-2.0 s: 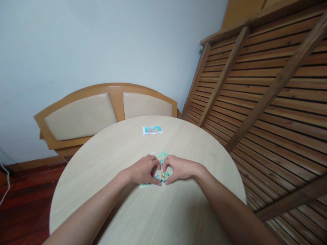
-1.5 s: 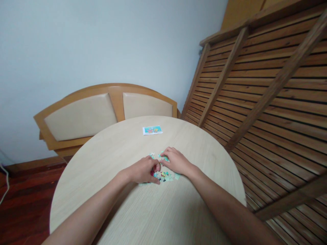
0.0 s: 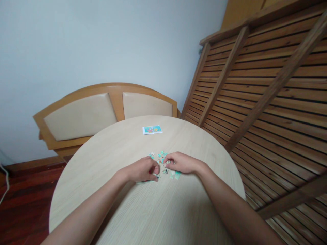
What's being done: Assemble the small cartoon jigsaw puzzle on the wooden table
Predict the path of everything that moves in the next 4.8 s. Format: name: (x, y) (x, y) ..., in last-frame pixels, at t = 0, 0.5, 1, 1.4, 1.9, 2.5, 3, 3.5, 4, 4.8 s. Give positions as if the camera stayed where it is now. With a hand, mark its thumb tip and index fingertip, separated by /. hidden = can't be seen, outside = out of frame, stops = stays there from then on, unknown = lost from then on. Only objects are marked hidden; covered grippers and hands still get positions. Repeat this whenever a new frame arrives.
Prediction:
small cartoon jigsaw puzzle pieces: (161, 167) (160, 167) (160, 167) (159, 167) (159, 167) (148, 169) (147, 169) (146, 170) (148, 169) (150, 169)
left hand: (157, 181)/(156, 177) (156, 180)/(154, 173) (158, 172)/(156, 171) (161, 163)/(158, 165) (158, 159)/(155, 163) (141, 161)/(137, 162) (142, 157)/(135, 165) (143, 163)/(136, 164) (145, 163)/(143, 159) (155, 156)/(152, 156)
right hand: (166, 167)/(165, 168) (166, 176)/(164, 171) (165, 169)/(162, 166) (161, 163)/(161, 161) (163, 163)/(162, 162) (147, 186)/(145, 166) (147, 183)/(146, 165) (147, 183)/(145, 165) (147, 183)/(146, 162) (153, 159)/(153, 159)

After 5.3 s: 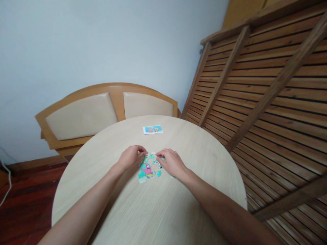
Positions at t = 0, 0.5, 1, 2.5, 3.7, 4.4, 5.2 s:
left hand: (145, 154)/(145, 154) (144, 158)/(142, 163) (142, 162)/(143, 162) (151, 153)/(150, 155) (146, 161)/(140, 167) (150, 166)/(142, 167) (143, 169)/(141, 168)
right hand: (156, 158)/(155, 156) (146, 183)/(145, 168) (146, 183)/(146, 170) (151, 164)/(153, 156) (146, 174)/(146, 163) (148, 172)/(148, 163) (148, 179)/(151, 165)

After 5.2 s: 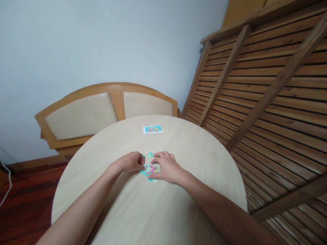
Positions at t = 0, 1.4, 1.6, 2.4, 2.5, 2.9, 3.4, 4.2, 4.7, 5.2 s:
small cartoon jigsaw puzzle pieces: (151, 168) (155, 167) (155, 167) (154, 164) (154, 164) (156, 164) stops
left hand: (143, 169)/(141, 167) (147, 175)/(148, 168) (148, 169)/(148, 167) (153, 164)/(151, 164) (152, 163)/(151, 164) (150, 158)/(150, 161) (153, 158)/(153, 158) (153, 171)/(152, 167) (151, 174)/(152, 168) (150, 173)/(151, 170)
right hand: (148, 178)/(151, 165) (156, 182)/(158, 164) (155, 182)/(158, 164) (156, 170)/(155, 165) (156, 168)/(155, 165) (158, 158)/(156, 162) (157, 158)/(157, 159) (158, 168)/(159, 166) (157, 166)/(156, 162) (158, 159)/(160, 161)

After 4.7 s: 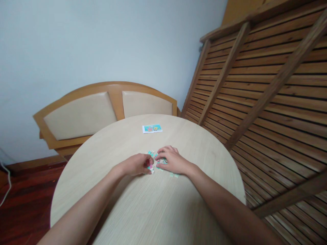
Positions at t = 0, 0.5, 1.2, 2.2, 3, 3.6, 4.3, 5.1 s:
left hand: (151, 173)/(151, 167) (149, 172)/(150, 169) (151, 170)/(150, 169) (156, 154)/(153, 159) (155, 156)/(154, 157) (160, 156)/(155, 156) (158, 157)/(159, 158) (157, 155)/(156, 158)
right hand: (157, 165)/(155, 161) (158, 158)/(159, 160) (164, 169)/(161, 163) (165, 170)/(159, 165) (163, 159)/(160, 158) (160, 155)/(157, 153) (159, 158)/(158, 158) (162, 157)/(158, 155)

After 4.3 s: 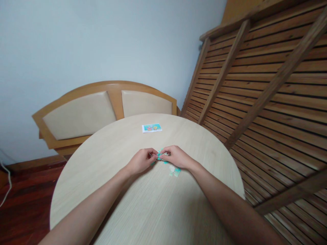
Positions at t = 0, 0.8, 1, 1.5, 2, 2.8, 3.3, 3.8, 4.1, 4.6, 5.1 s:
small cartoon jigsaw puzzle pieces: (159, 158) (160, 158) (161, 158) (161, 159) (162, 158) (160, 157) (162, 161) (163, 161) (166, 162) (156, 156) (156, 157)
left hand: (158, 157)/(159, 157) (157, 155)/(156, 157) (157, 154)/(156, 157) (158, 154)/(158, 157) (158, 160)/(159, 152) (151, 151)/(153, 147) (155, 158)/(160, 153) (154, 159)/(155, 149) (162, 164)/(161, 150) (152, 146)/(152, 138) (151, 162)/(152, 145)
right hand: (159, 157)/(158, 158) (162, 156)/(158, 154) (160, 155)/(158, 153) (158, 154)/(158, 154) (165, 167)/(162, 152) (161, 160)/(159, 148) (161, 156)/(158, 156) (168, 163)/(165, 147) (169, 180)/(170, 154) (149, 163)/(149, 150) (153, 170)/(156, 146)

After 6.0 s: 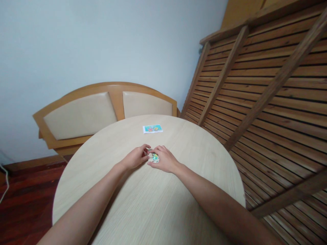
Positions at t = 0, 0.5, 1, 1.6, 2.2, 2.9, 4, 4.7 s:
small cartoon jigsaw puzzle pieces: (154, 157) (159, 156) (166, 157) (165, 156) (158, 158) (156, 162) (121, 143) (119, 147)
left hand: (149, 157)/(151, 149) (159, 164)/(155, 147) (171, 162)/(167, 151) (163, 155)/(162, 156) (156, 151)/(155, 152) (158, 151)/(157, 142) (115, 134)/(119, 137) (155, 158)/(153, 148)
right hand: (148, 164)/(148, 153) (157, 150)/(155, 146) (169, 148)/(167, 147) (166, 160)/(165, 153) (164, 152)/(160, 151) (148, 174)/(153, 147) (119, 145)/(118, 138) (159, 156)/(161, 145)

